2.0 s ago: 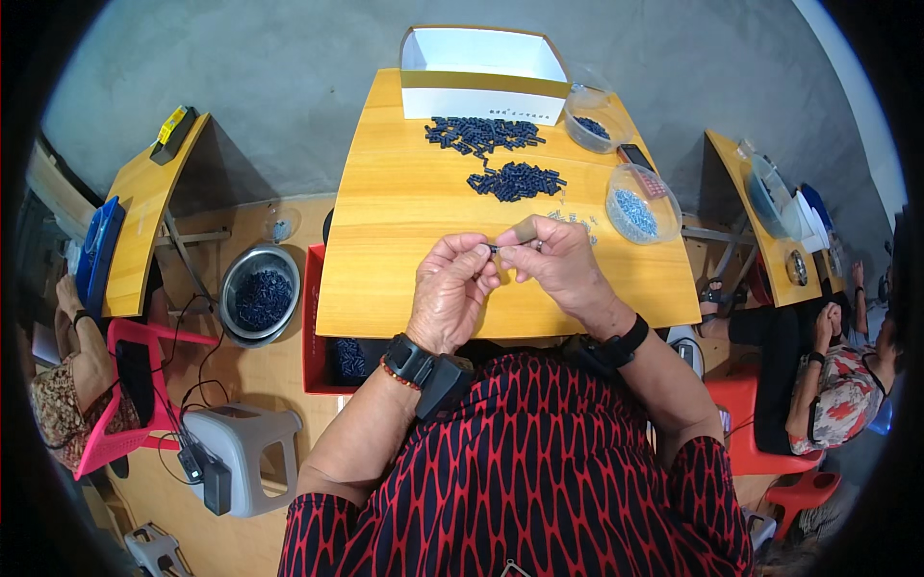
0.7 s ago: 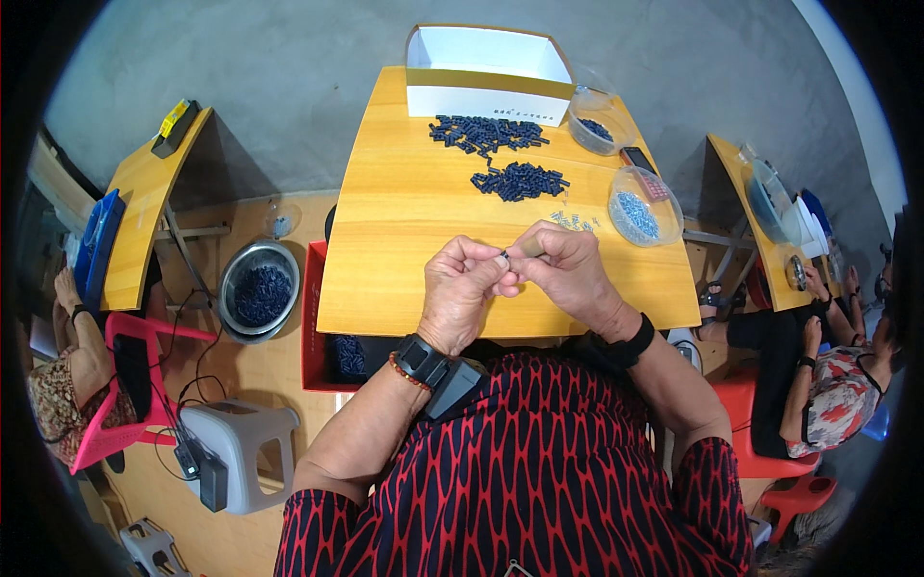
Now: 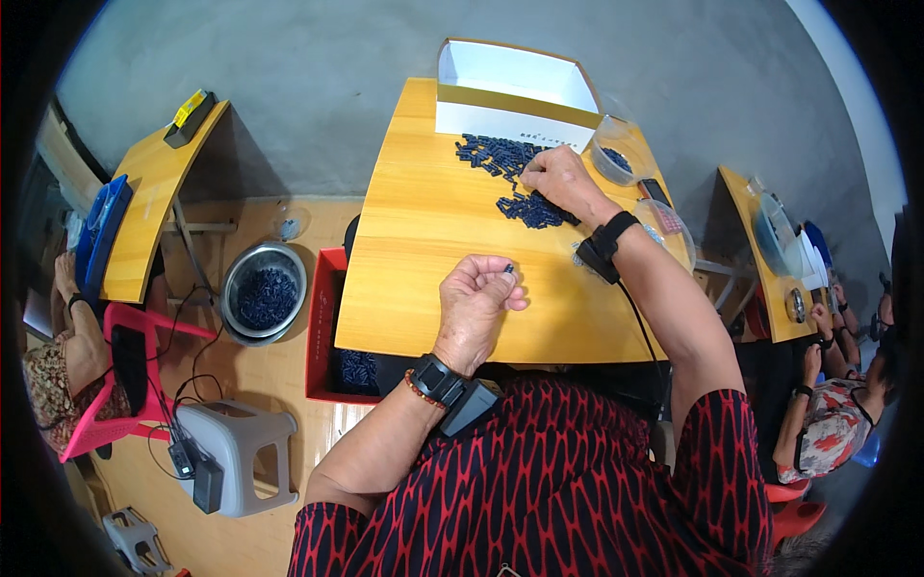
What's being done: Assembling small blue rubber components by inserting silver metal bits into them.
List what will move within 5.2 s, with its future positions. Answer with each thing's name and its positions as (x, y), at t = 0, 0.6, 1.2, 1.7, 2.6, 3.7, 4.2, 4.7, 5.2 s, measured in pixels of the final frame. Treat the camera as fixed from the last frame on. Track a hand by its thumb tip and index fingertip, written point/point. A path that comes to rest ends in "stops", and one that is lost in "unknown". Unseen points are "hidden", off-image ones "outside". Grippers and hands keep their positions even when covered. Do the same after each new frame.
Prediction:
small dark blue rubber component: (510, 268) (514, 268) (521, 269) (527, 276) (526, 277) (529, 276) (533, 277) (481, 251) (421, 223)
small dark blue insert piece: hidden hidden (539, 247) (535, 265) (529, 272) hidden hidden hidden hidden
left hand: (512, 272)/(509, 263) (516, 274)/(513, 264) (522, 277)/(519, 267) (527, 284)/(527, 273) (525, 285)/(523, 276) (522, 281)/(530, 278) (524, 279)/(532, 282) (522, 284)/(526, 286) (424, 233)/(423, 234)
right hand: (525, 179)/(531, 174) (516, 181)/(519, 176) (548, 246)/(540, 238) (545, 266)/(539, 256) (537, 273)/(533, 266) (534, 297)/(546, 282) (535, 297)/(545, 276) (528, 306)/(536, 293) (546, 221)/(545, 213)

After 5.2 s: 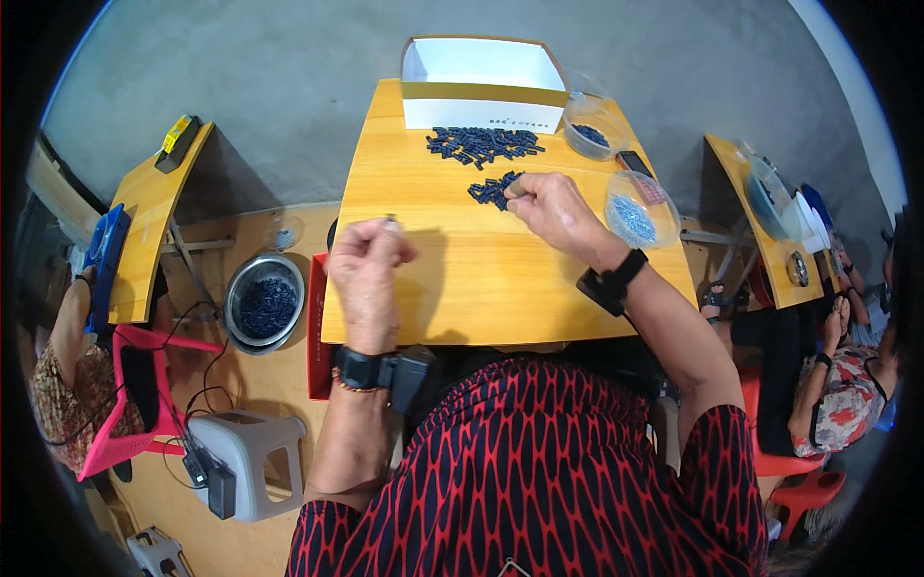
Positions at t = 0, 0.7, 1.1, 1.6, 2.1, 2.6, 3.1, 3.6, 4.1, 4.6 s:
small dark blue rubber component: hidden (466, 202) (499, 243) (522, 299) (507, 247) (504, 247) (503, 247) (493, 240) (484, 239) (506, 250)
left hand: (394, 226)/(393, 228) (330, 316)/(340, 316) (282, 287)/(276, 285) (517, 302)/(512, 297) (505, 249)/(506, 246) (503, 249)/(504, 248) (503, 247)/(503, 247) (493, 240)/(493, 238) (484, 242)/(485, 238) (505, 255)/(504, 249)
right hand: (516, 203)/(516, 196) (478, 200)/(485, 200) (514, 246)/(520, 241) (534, 302)/(537, 295) (586, 246)/(588, 244) (579, 247)/(584, 248) (557, 242)/(559, 242) (552, 249)/(551, 247) (522, 296)/(528, 290) (550, 247)/(542, 241)

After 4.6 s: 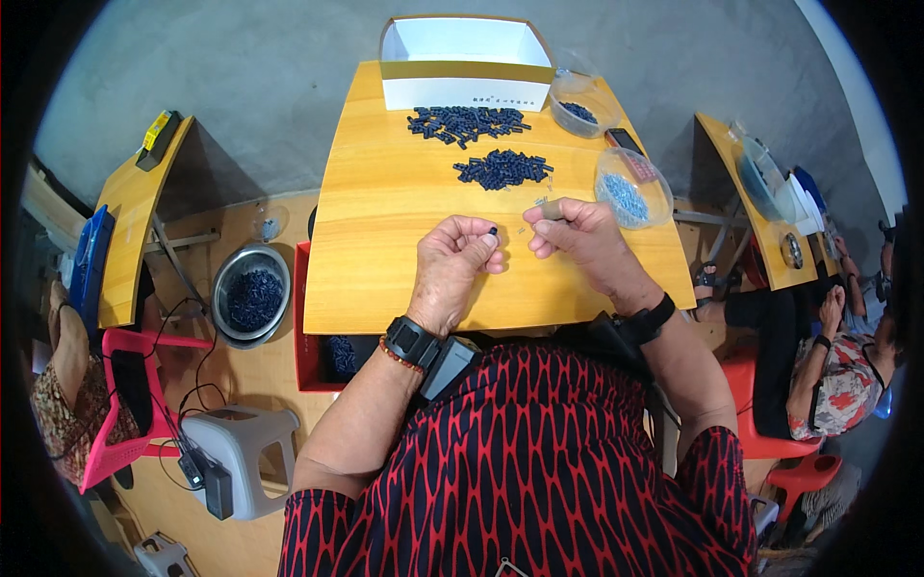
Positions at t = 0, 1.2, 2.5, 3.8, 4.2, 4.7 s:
right hand: (539, 227)/(530, 220) (523, 231)/(516, 227) (536, 228)/(529, 221) (515, 229)/(513, 229) (514, 240)/(511, 236) (511, 244)/(514, 244)

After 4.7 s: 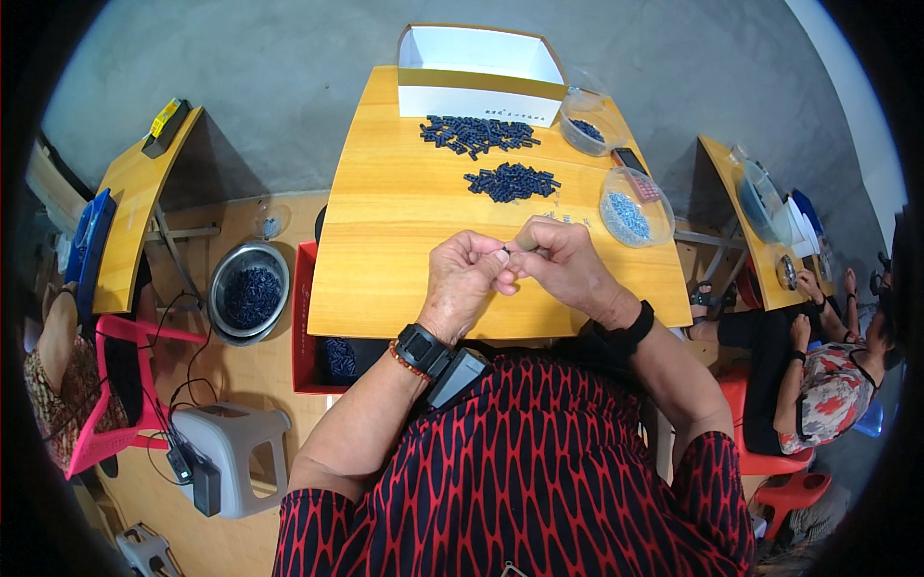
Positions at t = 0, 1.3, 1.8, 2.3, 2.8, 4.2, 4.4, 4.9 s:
small dark blue rubber component: (505, 250) (477, 229) (488, 234) (493, 237) hidden hidden hidden (502, 244)
left hand: (505, 252)/(504, 250) (477, 234)/(476, 226) (489, 237)/(490, 232) (492, 241)/(494, 236) (492, 242)/(496, 239) (499, 253)/(504, 259) (499, 254)/(502, 258) (495, 245)/(500, 250)
right hand: (518, 257)/(521, 257) (503, 214)/(495, 212) (506, 229)/(498, 225) (508, 228)/(500, 224) (509, 240)/(498, 236) (506, 277)/(513, 263) (504, 277)/(511, 262) (505, 261)/(504, 235)

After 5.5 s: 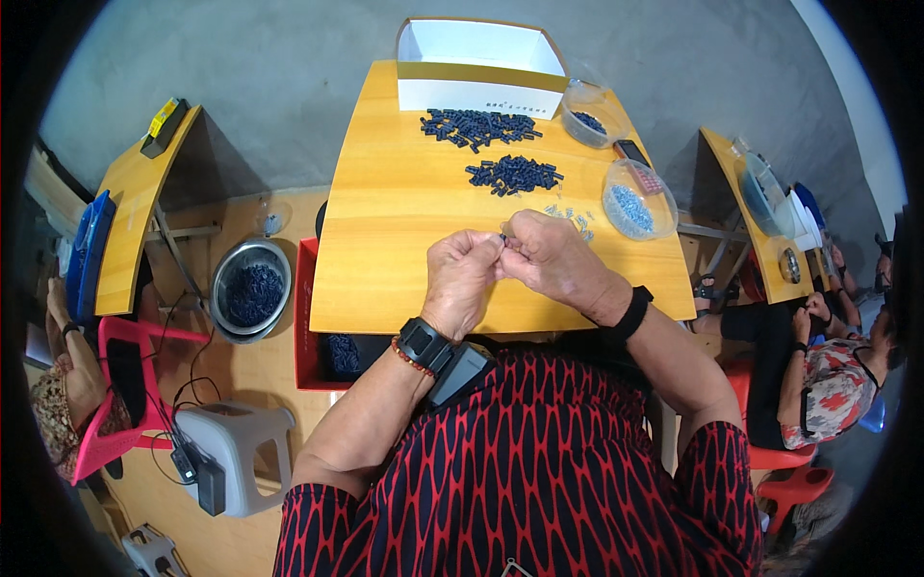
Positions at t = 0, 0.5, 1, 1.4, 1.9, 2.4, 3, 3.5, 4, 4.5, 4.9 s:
small dark blue rubber component: (504, 238) (503, 239) (296, 211) hidden hidden hidden hidden hidden hidden hidden hidden
small dark blue rubber component: hidden hidden hidden (495, 200) (513, 231) (501, 231) (479, 222) (488, 228) (503, 235) stops
left hand: (494, 238)/(502, 242) (498, 235)/(502, 238) (298, 216)/(291, 215) (302, 291)/(296, 284) (460, 231)/(459, 226) (497, 229)/(499, 225) (481, 225)/(479, 222) (489, 233)/(488, 227) (503, 242)/(503, 234) stops
right hand: (508, 254)/(519, 242) (513, 253)/(515, 241) (514, 188)/(512, 184) (507, 198)/(511, 195) (519, 235)/(523, 225) (555, 211)/(552, 206) (530, 193)/(528, 190) (519, 225)/(522, 224) (519, 231)/(515, 228) stops

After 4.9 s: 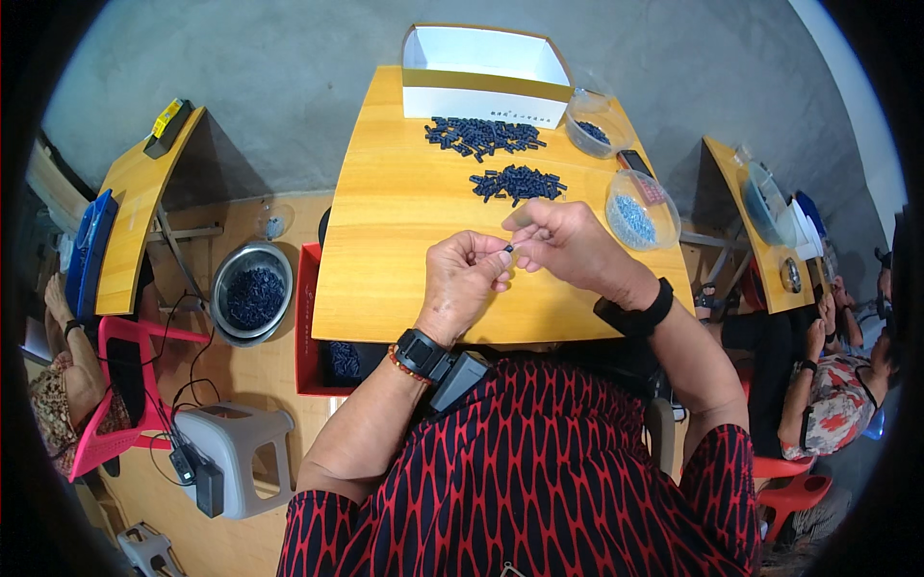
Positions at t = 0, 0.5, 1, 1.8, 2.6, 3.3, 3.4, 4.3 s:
small dark blue rubber component: (508, 248) (508, 249) (478, 228) (481, 227) (511, 245) stops
left hand: (509, 254)/(507, 250) (509, 253)/(507, 250) (480, 233)/(476, 229) (483, 232)/(480, 228) (511, 253)/(512, 246) (511, 254)/(510, 248) (512, 254)/(511, 248) (504, 251)/(511, 249)
right hand: (524, 248)/(522, 241) (528, 253)/(530, 250) (517, 200)/(516, 199) (515, 188)/(519, 194) (530, 238)/(526, 224) (532, 239)/(521, 236) (533, 242)/(522, 240) (525, 261)/(528, 245)

